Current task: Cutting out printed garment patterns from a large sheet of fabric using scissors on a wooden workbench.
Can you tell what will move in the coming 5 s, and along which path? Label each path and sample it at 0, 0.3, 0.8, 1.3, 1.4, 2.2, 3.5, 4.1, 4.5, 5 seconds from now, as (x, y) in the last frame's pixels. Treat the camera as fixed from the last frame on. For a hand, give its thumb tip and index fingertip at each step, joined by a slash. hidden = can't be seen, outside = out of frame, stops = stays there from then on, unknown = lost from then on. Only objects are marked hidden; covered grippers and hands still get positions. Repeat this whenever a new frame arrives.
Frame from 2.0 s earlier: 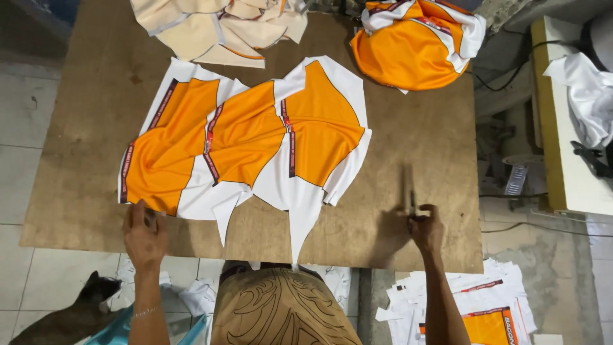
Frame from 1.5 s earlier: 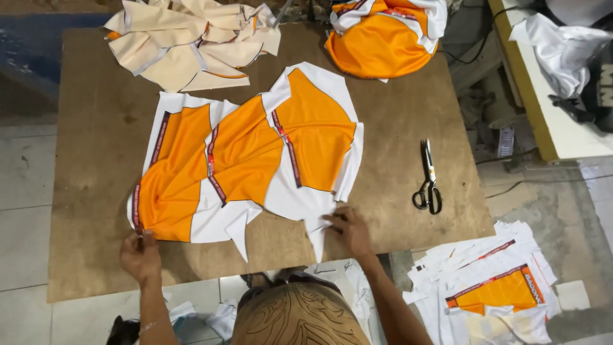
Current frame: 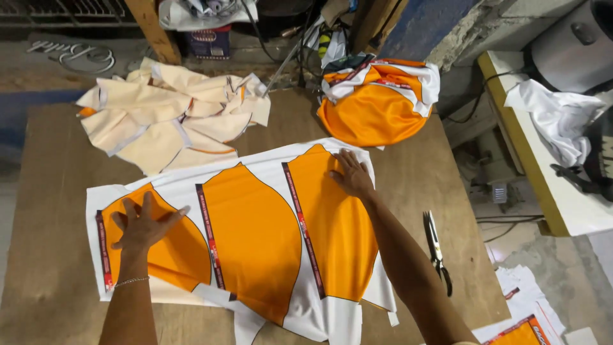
black-handled scissors: (437, 257) (437, 257) (437, 257) (428, 292) (424, 303) outside (427, 257) stops
orange and white printed fabric sheet: (244, 235) (239, 223) (241, 217) (238, 219) (237, 227) (257, 246) (243, 246) (238, 252) (239, 261) (239, 259)
left hand: (185, 204)/(146, 192) (182, 208)/(148, 189) outside outside outside outside outside (116, 341)/(121, 341) outside outside
right hand: (330, 172)/(334, 153) (351, 180)/(355, 166) (423, 282)/(428, 276) (416, 303)/(433, 284) (422, 316)/(428, 297) outside (389, 301)/(389, 292) (406, 290)/(404, 288) (373, 310)/(375, 292) (398, 293)/(397, 291)

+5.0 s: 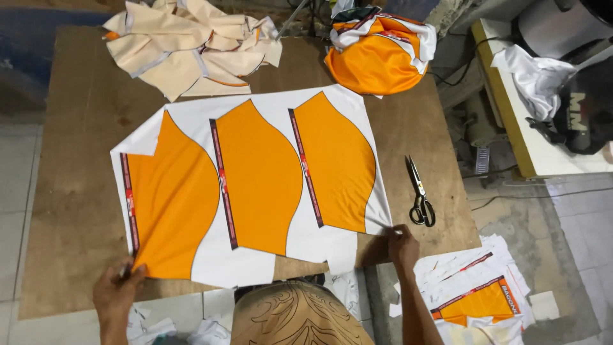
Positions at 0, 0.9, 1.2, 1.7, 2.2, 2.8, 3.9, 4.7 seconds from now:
orange and white printed fabric sheet: (257, 184) (267, 196) (261, 197) (260, 156) (256, 137) (265, 136) (258, 110) (248, 166)
left hand: (145, 265)/(134, 266) (139, 139)/(110, 121) (140, 269)/(119, 273) (117, 178)/(110, 173) (242, 136)/(239, 120) (120, 160)/(111, 159) (73, 132)/(63, 122) (114, 216)/(106, 217)
right hand: (394, 229)/(392, 229) (392, 243)/(387, 240) (400, 246)/(395, 242) (390, 146)/(394, 139) (371, 174)/(382, 172) (393, 149)/(394, 150) (426, 120)/(422, 114) (380, 185)/(386, 183)

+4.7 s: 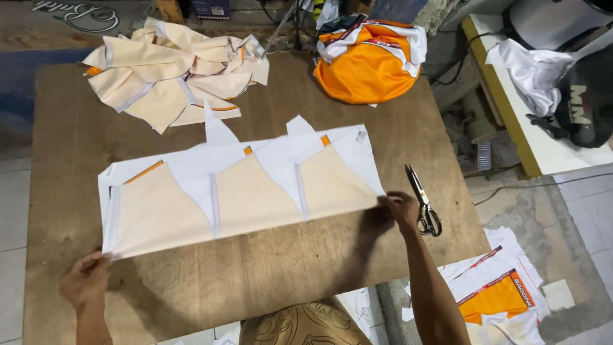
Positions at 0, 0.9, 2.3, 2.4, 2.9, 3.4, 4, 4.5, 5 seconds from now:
black-handled scissors: (423, 203) (423, 203) (423, 203) (422, 198) (418, 212) (339, 324) (308, 296) (304, 281) (303, 268)
orange and white printed fabric sheet: (244, 192) (240, 244) (239, 238) (231, 235) stops
left hand: (113, 254)/(104, 256) (220, 169)/(209, 161) (227, 177)/(218, 168) (255, 200)/(247, 188) (289, 232)/(280, 217) (277, 231)/(274, 225) (277, 233)/(273, 225) (281, 238)/(272, 226) (280, 238)/(272, 228)
right hand: (381, 198)/(387, 195) (368, 177)/(369, 174) (387, 170)/(391, 167) (410, 195)/(416, 190) (410, 233)/(425, 226) (336, 335)/(334, 328) (301, 314)/(313, 315) (296, 294)/(307, 301) (295, 273)/(303, 283)

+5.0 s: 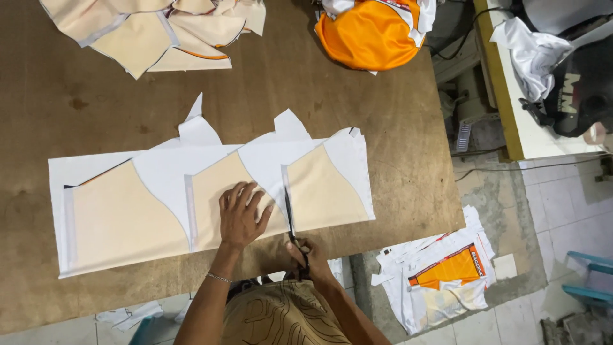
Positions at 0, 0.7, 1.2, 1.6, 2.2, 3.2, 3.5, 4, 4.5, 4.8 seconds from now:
black-handled scissors: (293, 236) (290, 202) (343, 234) (380, 257) (387, 244) (379, 207) (369, 193) (364, 190) (349, 181) (349, 184)
left hand: (270, 204)/(262, 193) (272, 206)/(263, 193) (280, 203)/(270, 190) (350, 204)/(341, 190) (355, 203)/(348, 192) (349, 202)/(342, 188) (348, 204)/(336, 184) stops
right hand: (286, 240)/(293, 250) (284, 206)/(289, 220) (334, 251)/(338, 239) (374, 279)/(381, 273) (377, 262)/(385, 257) (385, 226)/(381, 219) (379, 212)/(376, 204) (369, 211)/(372, 198) (343, 198)/(350, 193) (346, 198)/(345, 193)

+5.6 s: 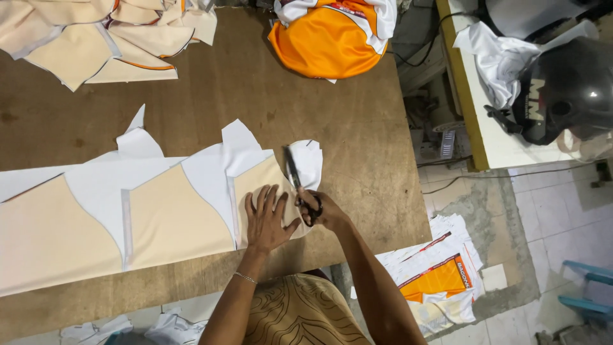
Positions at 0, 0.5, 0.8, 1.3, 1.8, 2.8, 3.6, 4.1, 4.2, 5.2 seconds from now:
black-handled scissors: (299, 187) (334, 197) (336, 173) (302, 136) (297, 136) (280, 153) (274, 171) (335, 152) (329, 155) (297, 99)
orange and white printed fabric sheet: (155, 211) (155, 211) (155, 211) (155, 211) (155, 211) (155, 211) (155, 211) (155, 211) (155, 211) (218, 163)
curved white fabric offcut: (308, 165) (376, 222) (371, 220) stops
cream-backed sleeve panel: hidden hidden hidden hidden hidden hidden (279, 202) (230, 111) (136, 43) (136, 43)
left hand: (300, 219)/(286, 194) (301, 220)/(287, 197) (305, 215)/(288, 195) (308, 200)/(288, 184) (307, 197)/(288, 183) (304, 194)/(288, 181) (281, 212)/(257, 200) (235, 138)/(210, 123) (219, 133)/(185, 124) (292, 197)/(287, 180)
right hand: (297, 186)/(297, 200) (334, 204)/(328, 205) (351, 177)/(340, 176) (316, 145)/(304, 136) (312, 147)/(301, 133) (295, 162)/(290, 151) (283, 189)/(285, 175) (336, 161)/(352, 160) (331, 164)/(353, 167) (304, 117)/(313, 103)

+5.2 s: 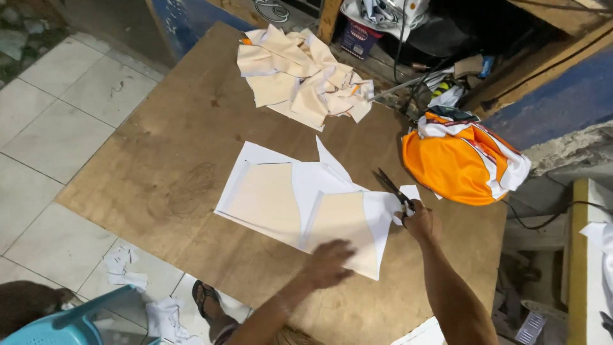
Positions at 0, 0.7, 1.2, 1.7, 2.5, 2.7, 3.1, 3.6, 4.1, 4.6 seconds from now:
black-handled scissors: (399, 196) (387, 263) (372, 294) (297, 315) (278, 270) (279, 274) (285, 258) (294, 236) (299, 224) (344, 341)
orange and white printed fabric sheet: (306, 206) (303, 212) (300, 210) (292, 206) stops
left hand: (350, 273)/(353, 256) (204, 212)/(199, 210) (235, 211)/(230, 200) (276, 214)/(278, 191) (278, 230)/(281, 196) (279, 235)/(281, 195) (278, 242)/(281, 196) (280, 243)/(282, 197) (282, 243)/(282, 196) (318, 251)/(323, 211)
right hand: (397, 214)/(412, 208) (372, 278)/(391, 279) (360, 315)/(373, 306) (279, 334)/(298, 332) (266, 280)/(267, 289) (267, 282)/(269, 290) (273, 259)/(276, 274) (284, 236)/(286, 252) (294, 222)/(295, 239) outside

